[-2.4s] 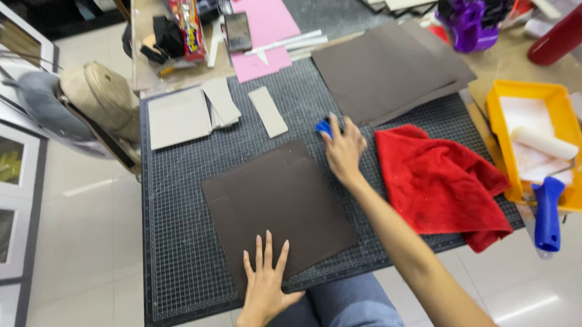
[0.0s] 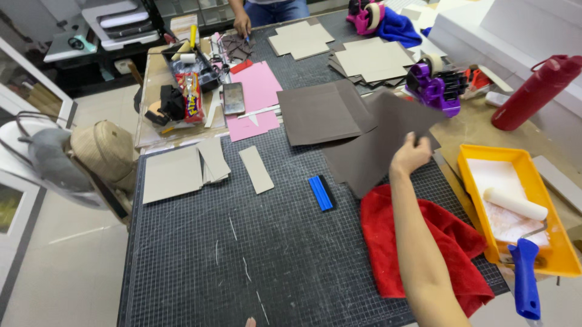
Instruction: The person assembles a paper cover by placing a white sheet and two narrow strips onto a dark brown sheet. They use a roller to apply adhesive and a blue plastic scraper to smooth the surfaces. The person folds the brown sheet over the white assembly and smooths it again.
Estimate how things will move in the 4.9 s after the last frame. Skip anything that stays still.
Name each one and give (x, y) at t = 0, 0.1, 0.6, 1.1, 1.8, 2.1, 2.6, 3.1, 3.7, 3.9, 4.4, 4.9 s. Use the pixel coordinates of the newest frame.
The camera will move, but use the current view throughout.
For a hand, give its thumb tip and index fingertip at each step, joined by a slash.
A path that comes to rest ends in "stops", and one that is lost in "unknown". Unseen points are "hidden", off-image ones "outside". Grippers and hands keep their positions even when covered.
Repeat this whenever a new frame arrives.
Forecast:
dark brown paper sheet: (387, 138) (412, 127) (293, 267) (293, 270) (285, 273) (288, 266) stops
square off-white board: (172, 174) (172, 174) (172, 174) (172, 174) (172, 174) (172, 174) (167, 169) (269, 265) (279, 265) (283, 262) stops
left hand: outside/(264, 309) outside/(264, 314) outside outside/(264, 324) (230, 325)/(225, 307) (167, 197)/(141, 201) (162, 190)/(142, 194) (242, 292)/(233, 287) (270, 300)/(247, 288) (278, 307)/(251, 286) (279, 309)/(253, 287) (504, 290)/(512, 264)
right hand: (410, 131)/(410, 135) (414, 134)/(414, 134) outside/(274, 319) outside/(270, 321) (299, 300)/(294, 287) (304, 284)/(298, 277) (302, 278)/(297, 271) (310, 270)/(314, 247) (309, 301)/(318, 265) (312, 295)/(318, 265) (402, 262)/(419, 243) (519, 256)/(537, 247)

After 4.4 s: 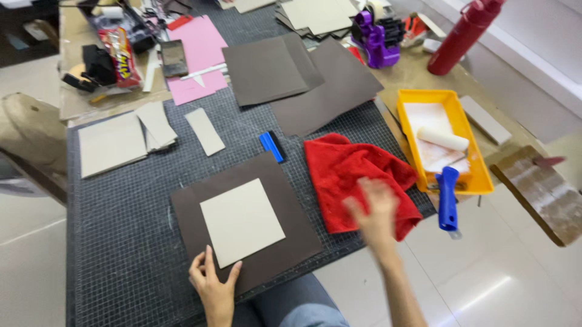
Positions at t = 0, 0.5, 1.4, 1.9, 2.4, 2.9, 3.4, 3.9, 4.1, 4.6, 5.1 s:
narrow off-white strip: hidden hidden hidden hidden hidden hidden (162, 96) (215, 180) (259, 206) (227, 241) (195, 236)
narrow off-white strip: hidden hidden hidden hidden hidden hidden hidden hidden hidden (268, 233) (283, 193)
glue roller with blue handle: (447, 176) (448, 179) (472, 163) (477, 188) (475, 183) (461, 172) (468, 170) (445, 172) (443, 181) stops
left hand: (239, 262)/(210, 246) (429, 214)/(436, 192) (426, 199)/(428, 187) (405, 191)/(413, 176) (219, 135)/(198, 128) (178, 131)/(159, 132) (174, 121)/(159, 113) (212, 198)/(211, 183) (262, 234)/(253, 211) (247, 274)/(225, 258) (216, 259)/(185, 245)
right hand: (347, 203)/(361, 184) (445, 188)/(459, 178) (477, 174)/(474, 160) (483, 189)/(473, 180) (476, 188)/(471, 177) (465, 176)/(462, 164) (472, 180)/(473, 164) (440, 183)/(451, 161) (398, 204)/(413, 179) (269, 238)/(273, 210) (273, 205)/(288, 178)

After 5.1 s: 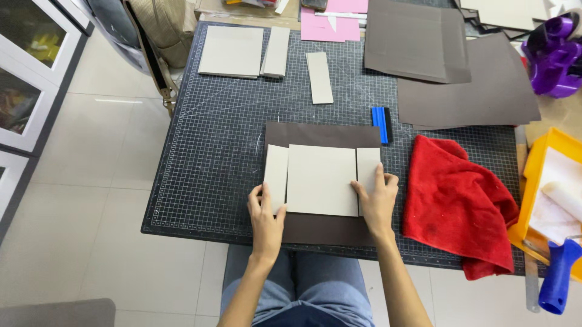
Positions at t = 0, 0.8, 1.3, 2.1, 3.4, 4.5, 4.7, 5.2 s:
narrow off-white strip: (369, 178) (367, 175) (346, 188) (346, 184) (368, 182) (368, 178) (368, 179) (325, 229)
left hand: (284, 207)/(265, 182) (291, 213)/(286, 187) (292, 214)/(291, 191) (293, 213)/(292, 191) (291, 215)/(290, 193) stops
right hand: (354, 184)/(381, 166) (354, 182)/(377, 159) (346, 181)/(366, 169) (344, 178)/(356, 159) (356, 176)/(376, 164) (351, 194)/(365, 179) (363, 190)/(378, 172) (343, 248)/(323, 236)

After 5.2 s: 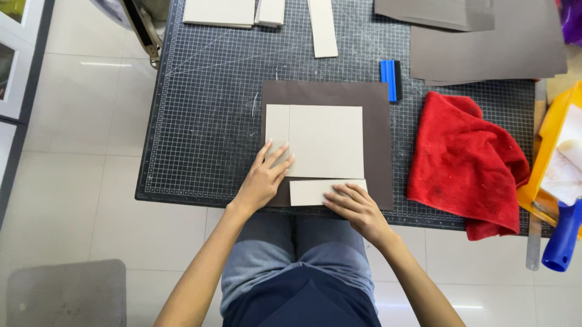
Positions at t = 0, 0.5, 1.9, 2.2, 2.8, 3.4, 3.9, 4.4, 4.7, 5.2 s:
narrow off-white strip: (327, 193) (325, 191) (323, 188) (324, 190) (325, 192) (325, 193) (320, 207) (378, 137) (382, 139) (387, 140)
left hand: (284, 174)/(293, 158) (292, 179)/(293, 159) (291, 178)/(292, 159) (290, 178)/(291, 163) stops
right hand: (346, 210)/(326, 200) (337, 205)/(322, 193) (344, 203)/(341, 184) (344, 205)/(344, 181) (344, 206)/(344, 182) (344, 206)/(344, 184) (342, 228)/(339, 201) (372, 156)/(390, 143) (358, 152)/(392, 147) (354, 149)/(392, 145)

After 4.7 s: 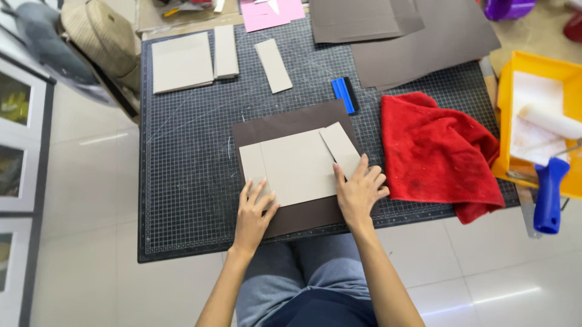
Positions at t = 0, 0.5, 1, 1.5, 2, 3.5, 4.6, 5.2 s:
glue roller with blue handle: (552, 170) (552, 170) (552, 170) (552, 170) (555, 170) (524, 181) (312, 202) (345, 169)
left hand: (276, 206)/(272, 197) (278, 205)/(274, 196) (277, 204)/(273, 195) (275, 204)/(270, 195) (397, 177)/(399, 168) (372, 220)/(359, 194) (376, 233)/(355, 202) (374, 232)/(357, 196)
right hand: (335, 168)/(367, 155) (331, 166)/(365, 154) (335, 168)/(359, 151) (332, 168)/(356, 152) (533, 179)/(574, 160) (529, 212)/(539, 176) (326, 228)/(322, 196) (347, 196)/(347, 165)

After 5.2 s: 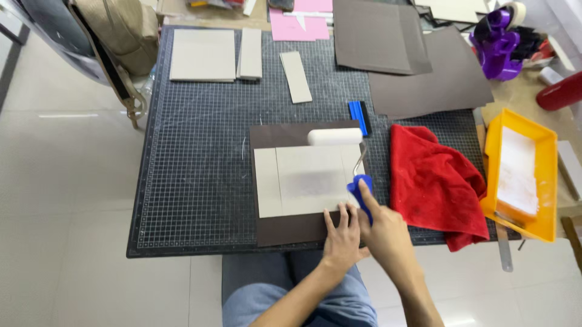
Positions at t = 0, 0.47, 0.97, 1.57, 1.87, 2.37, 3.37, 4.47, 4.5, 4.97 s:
square off-white board: (312, 180) (312, 180) (312, 180) (312, 180) (312, 180) (312, 180) (312, 180) (303, 172) stops
glue roller with blue handle: (360, 184) (364, 197) (367, 197) (385, 257) (370, 195) (356, 195) (342, 246) (306, 215) (305, 217) (281, 183)
left hand: (369, 249)/(358, 212) (370, 253)/(354, 212) (367, 251)/(352, 210) (294, 224)/(291, 205) (296, 227)/(291, 209) (296, 229)/(288, 212) (291, 231)/(285, 213) (306, 247)/(286, 212) (307, 248)/(286, 212) (302, 251)/(287, 217)
right hand: (357, 210)/(360, 181) (365, 226)/(366, 195) (367, 224)/(369, 194) (387, 291)/(385, 249) (375, 221)/(369, 193) (368, 230)/(358, 197) (349, 279)/(340, 234) (315, 234)/(298, 196) (316, 237)/(298, 199) (297, 231)/(288, 188)

